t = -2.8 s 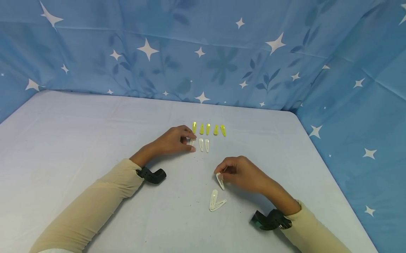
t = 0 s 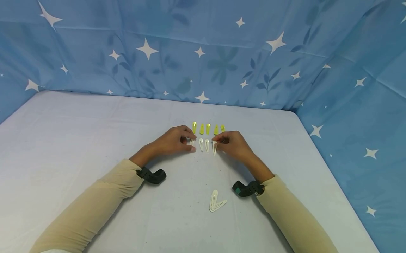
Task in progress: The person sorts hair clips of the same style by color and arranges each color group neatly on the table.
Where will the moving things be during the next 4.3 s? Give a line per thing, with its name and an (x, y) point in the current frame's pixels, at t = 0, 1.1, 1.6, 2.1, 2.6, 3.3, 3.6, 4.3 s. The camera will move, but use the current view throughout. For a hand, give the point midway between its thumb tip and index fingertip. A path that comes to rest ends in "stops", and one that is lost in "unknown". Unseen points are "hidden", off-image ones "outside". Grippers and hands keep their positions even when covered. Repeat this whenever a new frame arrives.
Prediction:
right hand: (218, 144) (219, 139) (222, 146) (221, 158) (220, 171) (219, 188) (217, 191) (214, 197)

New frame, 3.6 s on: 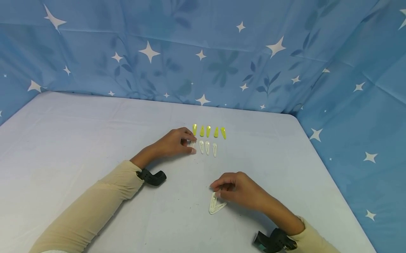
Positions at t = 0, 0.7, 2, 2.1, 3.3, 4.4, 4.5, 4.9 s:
white snap hair clip: (214, 200) (215, 198) (218, 189) (219, 187) (227, 164) (227, 148) stops
right hand: (217, 193) (214, 198) (219, 186) (219, 183) (229, 159) (229, 143) stops

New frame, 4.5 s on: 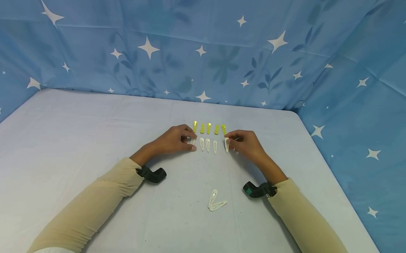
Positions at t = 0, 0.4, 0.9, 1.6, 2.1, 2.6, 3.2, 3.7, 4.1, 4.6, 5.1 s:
white snap hair clip: (213, 199) (213, 199) (213, 199) (213, 199) (213, 199) (213, 199) (213, 199) (213, 198) (210, 198) (206, 195) (210, 190)
right hand: (229, 140) (228, 141) (228, 142) (230, 141) (229, 154) (223, 175) (218, 191) (216, 197) (217, 194) (217, 191) (218, 188)

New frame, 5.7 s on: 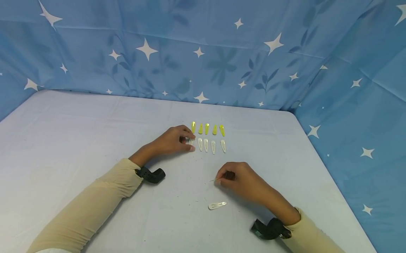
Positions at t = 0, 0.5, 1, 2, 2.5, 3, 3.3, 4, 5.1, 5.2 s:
white snap hair clip: (213, 181) (221, 165) (226, 157) (231, 145) stops
right hand: (221, 183) (227, 166) (231, 158) (235, 140) (233, 144) (234, 141) (234, 143) (225, 166) (212, 206) (212, 208)

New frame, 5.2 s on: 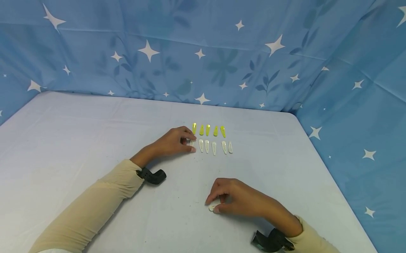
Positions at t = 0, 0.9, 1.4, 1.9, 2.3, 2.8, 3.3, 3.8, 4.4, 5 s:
white snap hair clip: (216, 207) (222, 207) (225, 209) (224, 201) (226, 191) (229, 179) (235, 166) (238, 153) (238, 147) (236, 147)
right hand: (213, 209) (218, 209) (219, 206) (217, 196) (221, 185) (228, 174) (235, 161) (240, 147) (240, 142) (238, 143)

